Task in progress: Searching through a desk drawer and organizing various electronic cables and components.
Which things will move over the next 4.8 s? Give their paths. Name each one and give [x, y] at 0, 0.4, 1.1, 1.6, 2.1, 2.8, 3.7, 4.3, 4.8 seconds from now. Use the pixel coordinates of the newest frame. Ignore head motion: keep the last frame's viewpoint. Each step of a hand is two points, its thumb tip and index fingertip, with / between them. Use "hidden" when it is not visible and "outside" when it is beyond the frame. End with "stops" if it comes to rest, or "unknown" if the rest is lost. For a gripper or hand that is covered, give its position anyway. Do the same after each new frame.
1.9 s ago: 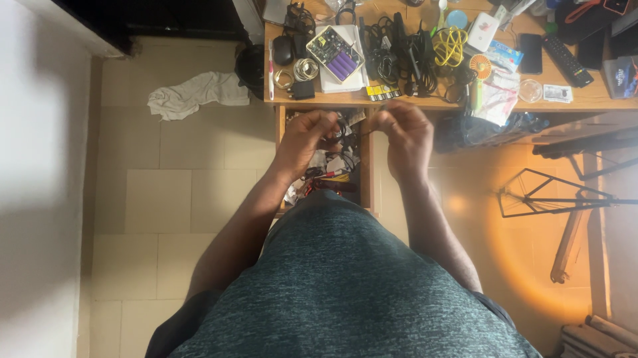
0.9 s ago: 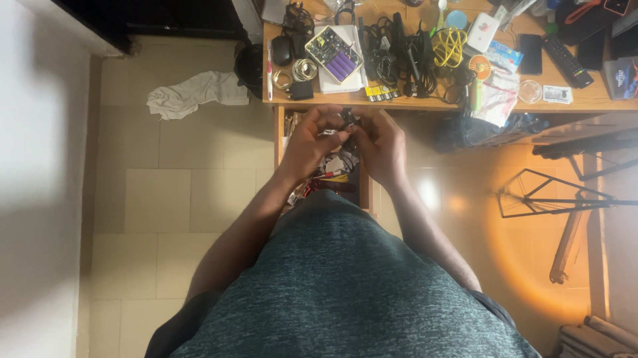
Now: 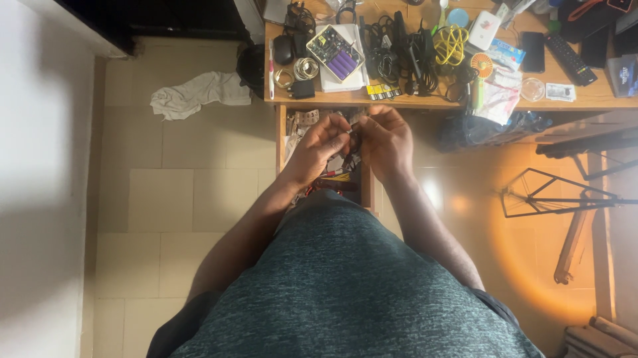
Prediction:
right hand: [366, 117]/[371, 112] [362, 126]/[367, 112] [357, 146]/[353, 139] [349, 141]/[352, 133] [369, 130]/[358, 121] [371, 133]/[366, 119] [352, 147]/[352, 138] [360, 144]/[356, 139] [349, 148]/[358, 141]

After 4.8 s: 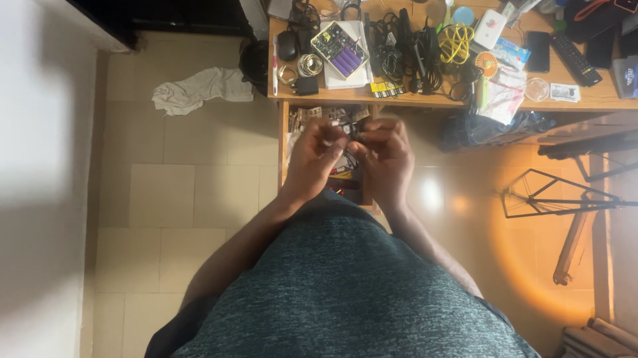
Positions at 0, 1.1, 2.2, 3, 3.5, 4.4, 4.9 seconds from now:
small coiled black cable: [352, 132] [349, 134] [345, 146] [386, 99] [401, 28] [375, 11] [369, 6]
left hand: [342, 143]/[339, 132] [337, 140]/[343, 130] [336, 155]/[343, 156] [334, 133]/[335, 142] [316, 129]/[323, 138] [325, 133]/[328, 138] [323, 142]/[327, 148]
right hand: [351, 146]/[361, 140] [356, 144]/[358, 137] [350, 156]/[346, 153] [392, 103]/[390, 103] [401, 27]/[400, 27] [377, 8]/[383, 12] [374, 1]/[375, 0]

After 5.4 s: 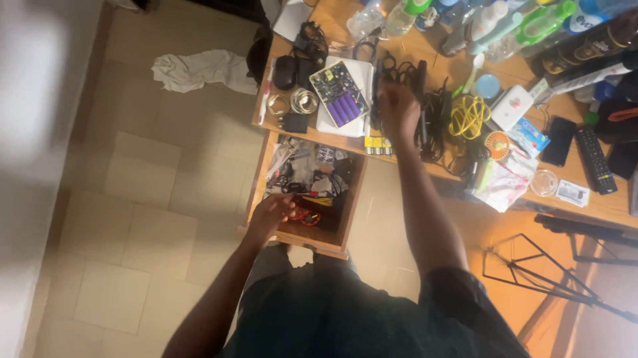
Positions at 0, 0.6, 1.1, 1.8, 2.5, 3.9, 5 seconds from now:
thin black cable with plugs: [337, 186] [337, 186] [338, 187] [324, 202] [298, 222] [316, 231] [306, 266]
left hand: [277, 200]/[288, 199] [292, 201]/[287, 193] [289, 212]/[283, 210] [294, 212]/[293, 209] [282, 201]/[291, 203] [290, 241]/[294, 231] [294, 267]/[297, 256]
right hand: [383, 94]/[386, 89] [336, 184]/[341, 178] [330, 197]/[332, 190] [331, 200]/[328, 198] [313, 248]/[315, 246] [338, 238]/[338, 231] [328, 264]/[326, 256]

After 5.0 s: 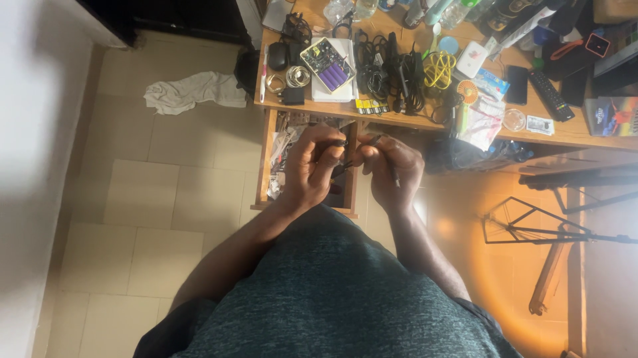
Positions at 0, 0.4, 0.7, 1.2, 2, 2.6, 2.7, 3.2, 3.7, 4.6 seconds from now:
thin black cable with plugs: [346, 156] [358, 145] [340, 132] [345, 144] [353, 152] [349, 140] [349, 150] [345, 153] [324, 129] [315, 146]
left hand: [339, 150]/[340, 140] [350, 149]/[355, 134] [333, 129]/[338, 121] [325, 124]/[327, 120] [347, 144]/[348, 132] [328, 149]/[336, 133] [331, 158]/[342, 148] [339, 156]/[340, 160] [319, 124]/[326, 124] [296, 110]/[308, 112]
right hand: [365, 143]/[362, 140] [360, 147]/[353, 145] [374, 140]/[375, 127] [387, 131]/[379, 117] [372, 140]/[359, 132] [385, 128]/[371, 126] [379, 132]/[366, 129] [347, 151]/[353, 123] [320, 169]/[320, 149] [328, 166]/[330, 150]

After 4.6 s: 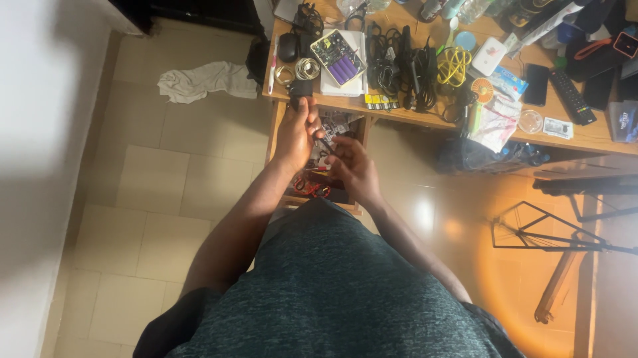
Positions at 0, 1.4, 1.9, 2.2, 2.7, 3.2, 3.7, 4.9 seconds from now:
thin black cable with plugs: [319, 137] [299, 108] [355, 48] [345, 46] [346, 49] [346, 49] [346, 49] hidden
left hand: [301, 100]/[313, 104] [301, 106]/[316, 108] [304, 126]/[310, 131] [294, 131]/[298, 137] [290, 135]/[298, 139] [293, 140]/[295, 158] [301, 182]/[297, 181] [296, 191]/[293, 190]
right hand: [331, 159]/[334, 143] [318, 129]/[313, 123] [357, 55]/[354, 53] [356, 49]/[353, 49] [362, 63]/[364, 62] [350, 135]/[351, 133] [341, 170]/[342, 169] [330, 194]/[334, 196]

